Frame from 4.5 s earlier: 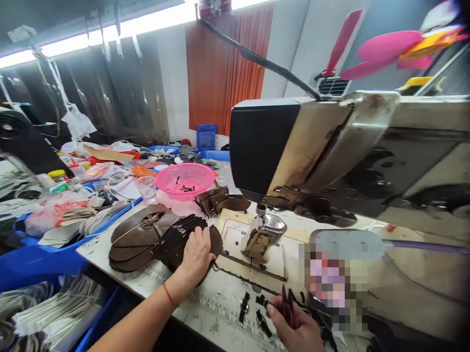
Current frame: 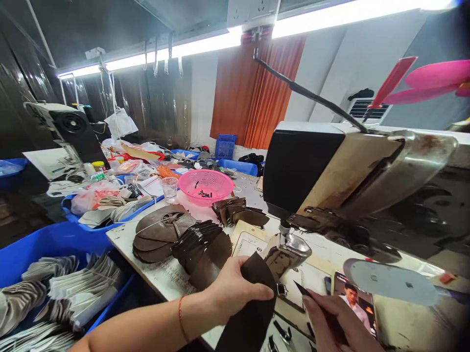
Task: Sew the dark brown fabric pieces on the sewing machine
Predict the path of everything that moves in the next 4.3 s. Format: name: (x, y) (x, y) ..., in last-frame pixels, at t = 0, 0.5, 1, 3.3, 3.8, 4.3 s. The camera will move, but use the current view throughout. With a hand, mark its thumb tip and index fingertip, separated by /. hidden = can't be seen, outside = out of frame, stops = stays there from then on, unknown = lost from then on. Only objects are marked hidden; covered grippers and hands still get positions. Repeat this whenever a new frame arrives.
red-handled thread snips: hidden hidden (275, 350) hidden (293, 310) (289, 313)
dark brown fabric piece: (251, 308) (255, 312) (240, 335) (240, 287) (234, 278) (237, 282)
small black strap with metal ring: (281, 290) (271, 296) (258, 316) hidden hidden hidden
left hand: (274, 295)/(269, 277) (261, 310)/(272, 321) (245, 342)/(261, 347) (258, 294)/(246, 274) (255, 293)/(249, 284) (261, 306)/(252, 282)

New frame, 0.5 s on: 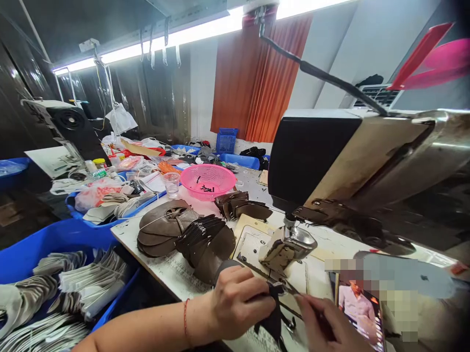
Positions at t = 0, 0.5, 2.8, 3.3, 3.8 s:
red-handled thread snips: hidden (281, 341) hidden (299, 303) (295, 306)
dark brown fabric piece: (261, 305) (246, 327) (245, 281) (239, 271) (242, 276)
small black strap with metal ring: (277, 289) (264, 308) hidden hidden hidden
left hand: (267, 303)/(278, 313) (251, 334)/(267, 338) (264, 288)/(251, 268) (261, 286)/(254, 277) (267, 299)/(257, 275)

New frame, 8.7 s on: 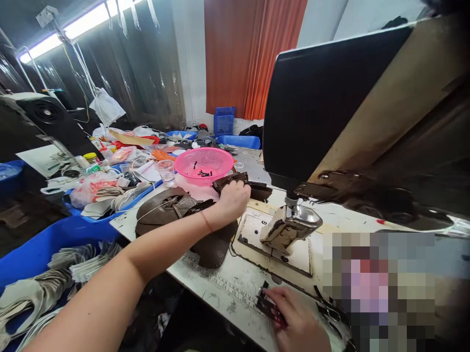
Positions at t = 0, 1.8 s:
red-handled thread snips: (275, 312) (318, 283)
dark brown fabric piece: (215, 245) (249, 295)
small black strap with metal ring: (262, 296) (287, 278)
left hand: (248, 200)/(247, 196) (272, 269)/(267, 268)
right hand: (283, 311)/(266, 295) (289, 277)/(288, 278)

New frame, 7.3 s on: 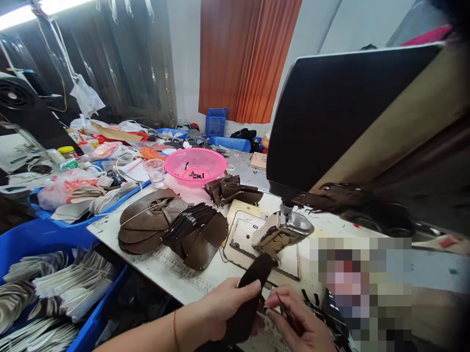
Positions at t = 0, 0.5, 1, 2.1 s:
red-handled thread snips: (288, 315) (285, 312) (304, 294) (296, 292)
dark brown fabric piece: (248, 298) (244, 277) (244, 279) (244, 272)
small black strap with metal ring: (264, 308) (262, 301) (273, 290) (272, 293)
left hand: (266, 285)/(263, 298) (271, 296)/(258, 273) (244, 256)/(253, 271) (268, 298)/(261, 274)
right hand: (268, 309)/(265, 311) (266, 303)/(263, 298) (279, 290)/(282, 287) (275, 287)/(276, 290)

